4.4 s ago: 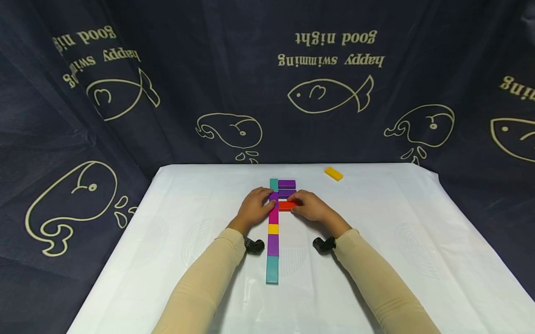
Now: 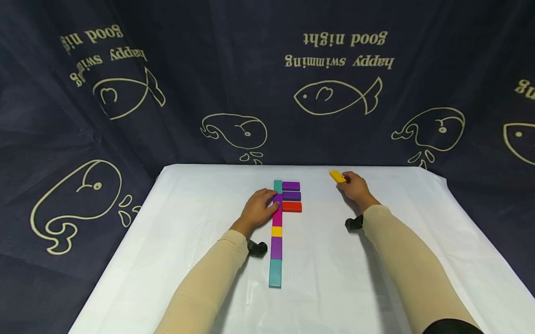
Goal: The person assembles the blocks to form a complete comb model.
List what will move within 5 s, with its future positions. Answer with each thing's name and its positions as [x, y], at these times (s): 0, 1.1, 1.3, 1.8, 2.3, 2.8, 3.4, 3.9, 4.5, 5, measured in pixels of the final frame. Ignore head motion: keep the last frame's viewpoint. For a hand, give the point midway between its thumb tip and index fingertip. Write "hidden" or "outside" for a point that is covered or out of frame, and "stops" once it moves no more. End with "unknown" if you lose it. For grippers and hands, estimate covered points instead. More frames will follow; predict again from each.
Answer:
yellow rectangular block: [338, 176] [335, 181] [335, 181] [333, 181] [329, 182] [321, 188] [309, 202] [298, 220] [295, 221] [293, 220]
right hand: [343, 179] [340, 183] [339, 184] [338, 182] [334, 183] [327, 190] [314, 205] [303, 221] [299, 223] [297, 221]

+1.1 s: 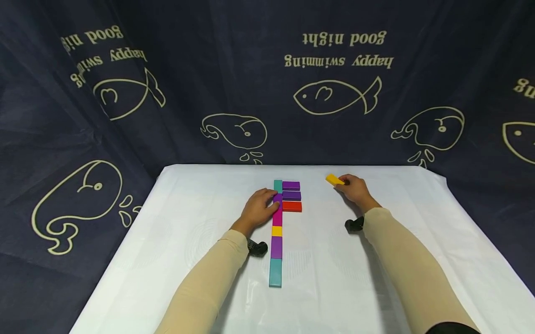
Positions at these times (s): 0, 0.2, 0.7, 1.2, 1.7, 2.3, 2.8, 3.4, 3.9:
yellow rectangular block: [335, 181] [335, 181] [333, 181] [329, 182] [321, 188] [309, 201] [298, 219] [295, 221] [293, 219]
right hand: [339, 183] [339, 183] [338, 182] [334, 183] [326, 189] [314, 204] [303, 221] [299, 223] [297, 221]

